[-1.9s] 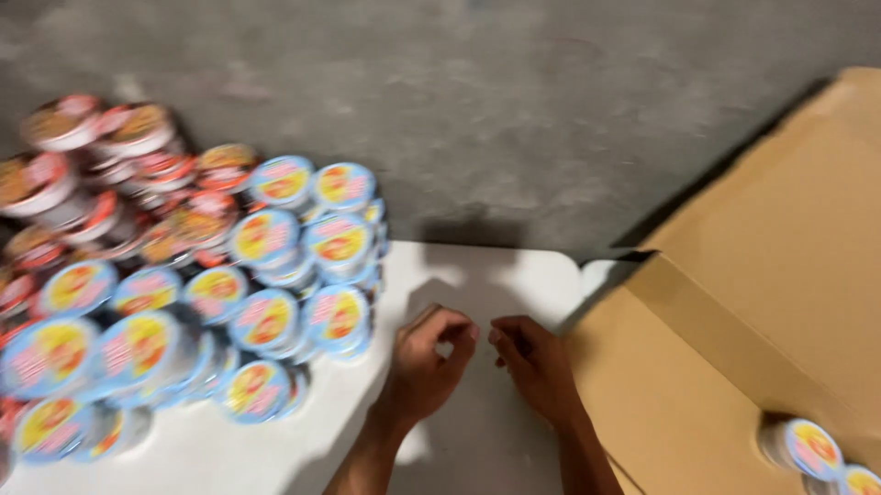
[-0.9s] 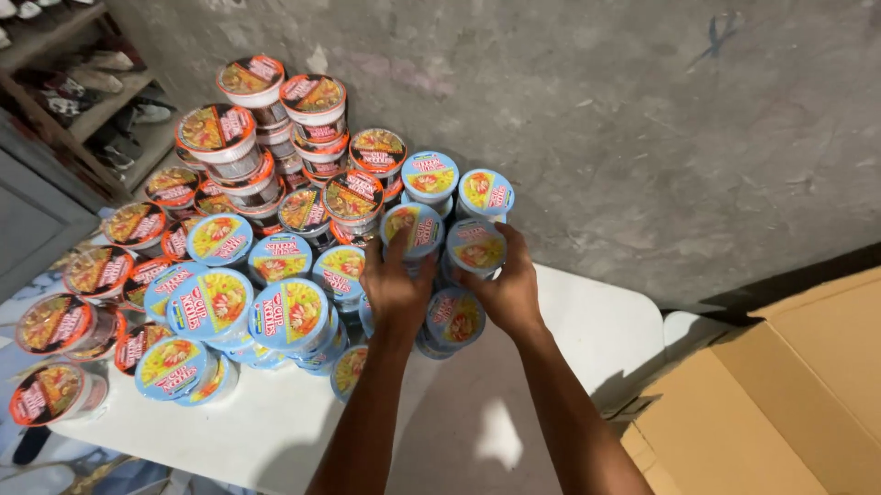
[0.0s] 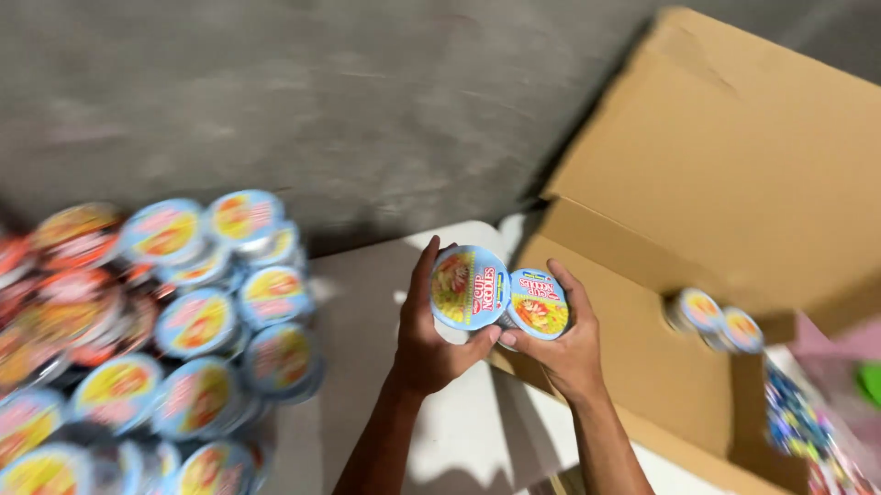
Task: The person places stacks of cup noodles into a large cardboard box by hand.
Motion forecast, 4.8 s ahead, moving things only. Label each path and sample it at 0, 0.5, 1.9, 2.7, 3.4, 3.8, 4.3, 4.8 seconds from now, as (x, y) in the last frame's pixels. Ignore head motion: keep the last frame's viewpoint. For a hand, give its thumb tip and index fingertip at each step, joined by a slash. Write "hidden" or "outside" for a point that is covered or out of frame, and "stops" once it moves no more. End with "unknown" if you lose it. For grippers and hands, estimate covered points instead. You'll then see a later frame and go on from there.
blue-lidded noodle cup: (468, 289) (611, 323) (615, 310) (617, 286) (624, 281) (635, 277) stops
blue-lidded noodle cup: (535, 305) (663, 368) (659, 330) (659, 307) (661, 300) (673, 295) stops
left hand: (493, 330)/(430, 244) (644, 361)/(604, 275) (600, 329)/(632, 296) (626, 312)/(600, 264) (629, 306)/(608, 257) (638, 298)/(619, 251) (618, 274)/(600, 247) (495, 277)/(484, 271)
right hand: (507, 336)/(549, 265) (665, 389)/(683, 335) (666, 333)/(665, 333) (659, 314)/(651, 318) (661, 306)/(657, 306) (653, 316)/(636, 317) (620, 279)/(613, 285) (502, 274)/(497, 285)

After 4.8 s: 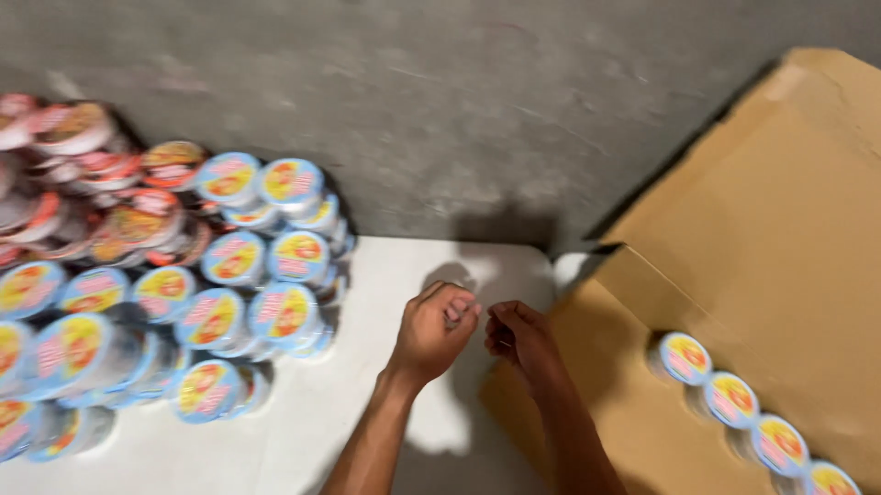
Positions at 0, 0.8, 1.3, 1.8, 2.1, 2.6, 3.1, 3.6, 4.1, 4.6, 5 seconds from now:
blue-lidded noodle cup: (229, 180) (229, 180) (216, 178) (223, 192) (236, 189) (382, 265) (561, 301) (613, 333) (609, 350) (598, 333) (606, 315)
blue-lidded noodle cup: (290, 186) (290, 186) (280, 186) (285, 192) (314, 198) (455, 280) (646, 350) (681, 374) (671, 386) (660, 375) (647, 353)
left hand: (479, 308)/(472, 298) (253, 247)/(219, 206) (253, 223)/(216, 177) (250, 218)/(215, 191) (264, 220)/(224, 190) (417, 305)/(363, 227) (561, 325)/(535, 279) (603, 342)/(600, 316) (611, 353)/(610, 345) (592, 331)/(584, 323) (601, 312)/(594, 308)
right hand: (502, 308)/(494, 317) (357, 242)/(362, 240) (292, 229)/(333, 185) (277, 220)/(325, 171) (295, 228)/(344, 187) (427, 307)/(486, 265) (644, 369)/(642, 343) (672, 388)/(656, 376) (660, 394)/(649, 387) (648, 387)/(645, 381) (638, 366)/(626, 361)

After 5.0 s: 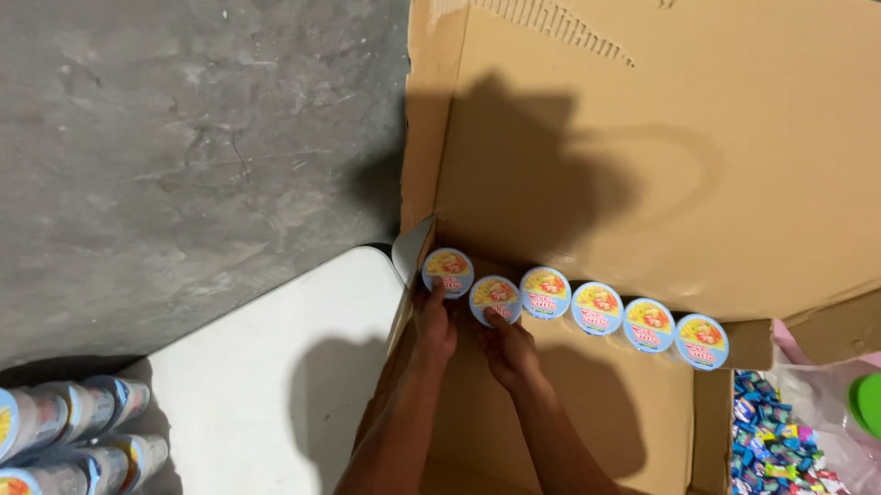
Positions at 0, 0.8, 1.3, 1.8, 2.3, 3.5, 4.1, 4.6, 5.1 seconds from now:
blue-lidded noodle cup: (494, 301) (494, 282) stops
left hand: (437, 280)/(435, 271) (434, 278)/(436, 275) (447, 275)/(434, 273) (454, 279)/(443, 271) (485, 290)/(478, 310) (487, 289)/(481, 306) (460, 288)/(454, 297) (467, 326)/(464, 339) (360, 425)/(353, 409)
right hand: (493, 314)/(485, 309) (490, 293)/(478, 286) (490, 293)/(485, 287) (492, 294)/(483, 295) (552, 310)/(539, 330) (555, 312)/(540, 326) (557, 327)/(538, 357) (480, 345)/(469, 358) (380, 377)/(369, 405)

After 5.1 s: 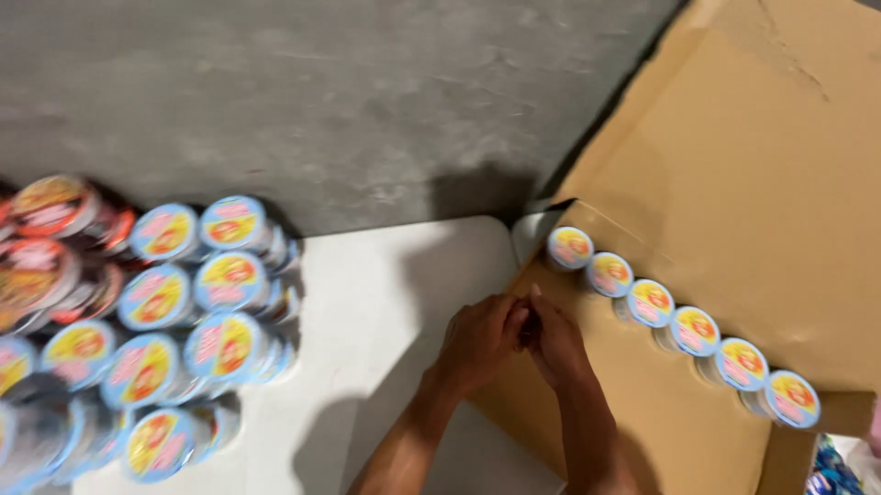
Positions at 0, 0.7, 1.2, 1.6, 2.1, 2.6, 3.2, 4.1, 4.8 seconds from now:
blue-lidded noodle cup: hidden outside outside outside outside (77, 387) (476, 369) (536, 370) (512, 369)
blue-lidded noodle cup: hidden outside outside outside (29, 409) (259, 375) (558, 402) (596, 420) (574, 418)
left hand: (526, 310)/(515, 303) (209, 398)/(212, 377) outside outside outside (136, 435)/outside (488, 421)/(469, 311) (544, 404)/(545, 345) (521, 376)/(517, 343)
right hand: (536, 290)/(519, 310) (257, 318)/(261, 356) (0, 445)/(13, 361) (22, 475)/outside (41, 455)/(55, 339) (248, 424)/(293, 303) (522, 428)/(595, 361) (593, 467)/(609, 393) (566, 426)/(580, 379)

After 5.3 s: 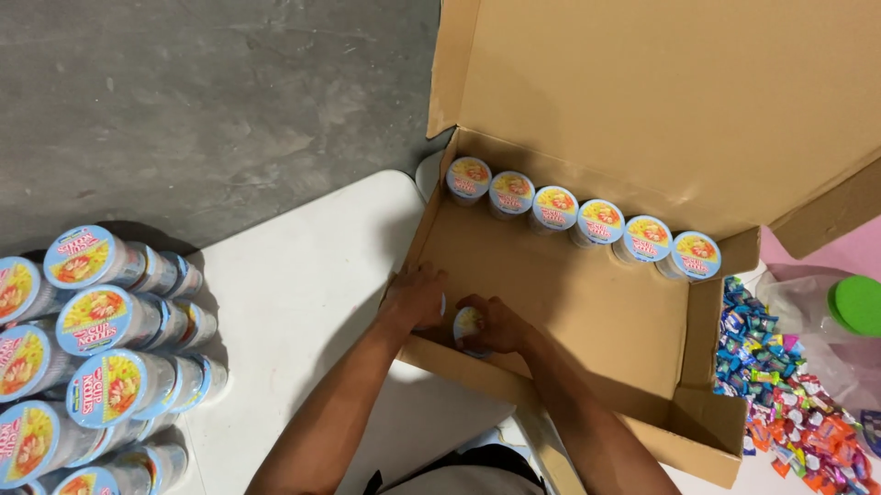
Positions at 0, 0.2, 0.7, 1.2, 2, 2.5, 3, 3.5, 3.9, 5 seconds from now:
blue-lidded noodle cup: (474, 329) (471, 325) (460, 326) (457, 320) (467, 327) stops
blue-lidded noodle cup: (5, 447) (5, 447) (5, 447) (5, 447) (5, 447) (5, 447) (5, 447) (5, 447) (20, 462) (290, 437)
blue-lidded noodle cup: (110, 386) (110, 386) (110, 386) (110, 386) (110, 386) (110, 386) (110, 386) (110, 386) (106, 399) (415, 386)
left hand: (433, 306)/(438, 282) (425, 302)/(433, 298) (425, 299)/(428, 296) (427, 295)/(430, 283) (434, 291)/(428, 269) (358, 411)/(351, 339) (174, 494)/(176, 461) outside (81, 474)/outside (292, 448)/(243, 394)
right hand: (462, 347)/(458, 308) (462, 341)/(459, 305) (446, 338)/(450, 304) (442, 336)/(462, 284) (457, 265)/(447, 263) (397, 299)/(322, 293) (198, 407)/(101, 455) (80, 472)/(107, 432) (95, 462)/(93, 384) (390, 442)/(408, 353)

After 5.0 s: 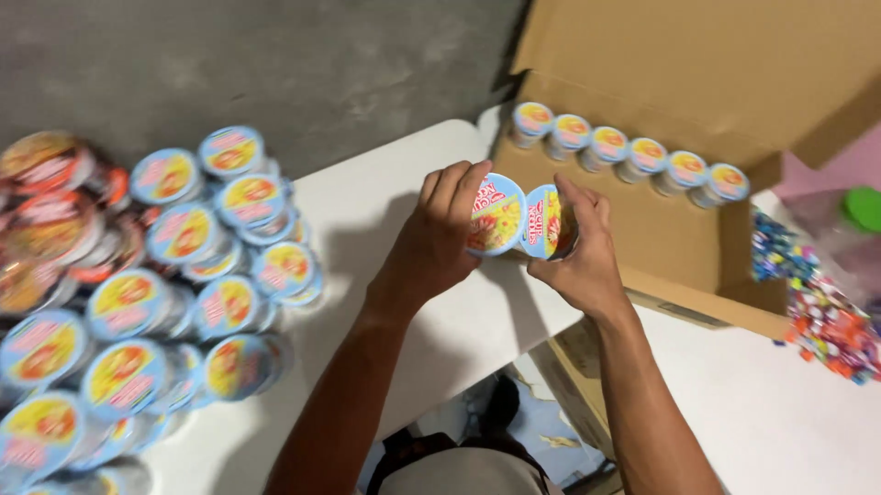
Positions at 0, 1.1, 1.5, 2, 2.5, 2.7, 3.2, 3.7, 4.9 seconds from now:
blue-lidded noodle cup: (493, 214) (616, 234) (603, 256) (583, 271) (583, 272) (581, 276) (586, 271) (581, 272) (604, 242)
blue-lidded noodle cup: (548, 223) (676, 250) (654, 277) (642, 280) (638, 282) (631, 287) (625, 283) (621, 282) (650, 256)
left hand: (478, 241)/(485, 158) (640, 250)/(613, 206) (633, 256)/(591, 230) (600, 255)/(570, 244) (584, 281)/(599, 260) (581, 278)/(595, 264) (585, 268)/(597, 261) (580, 269)/(592, 262) (444, 216)/(435, 227)
right hand: (532, 262)/(559, 177) (662, 286)/(673, 223) (648, 311)/(642, 254) (634, 315)/(636, 259) (625, 310)/(622, 262) (621, 309)/(615, 268) (613, 308)/(609, 270) (609, 305)/(607, 267) (464, 232)/(465, 215)

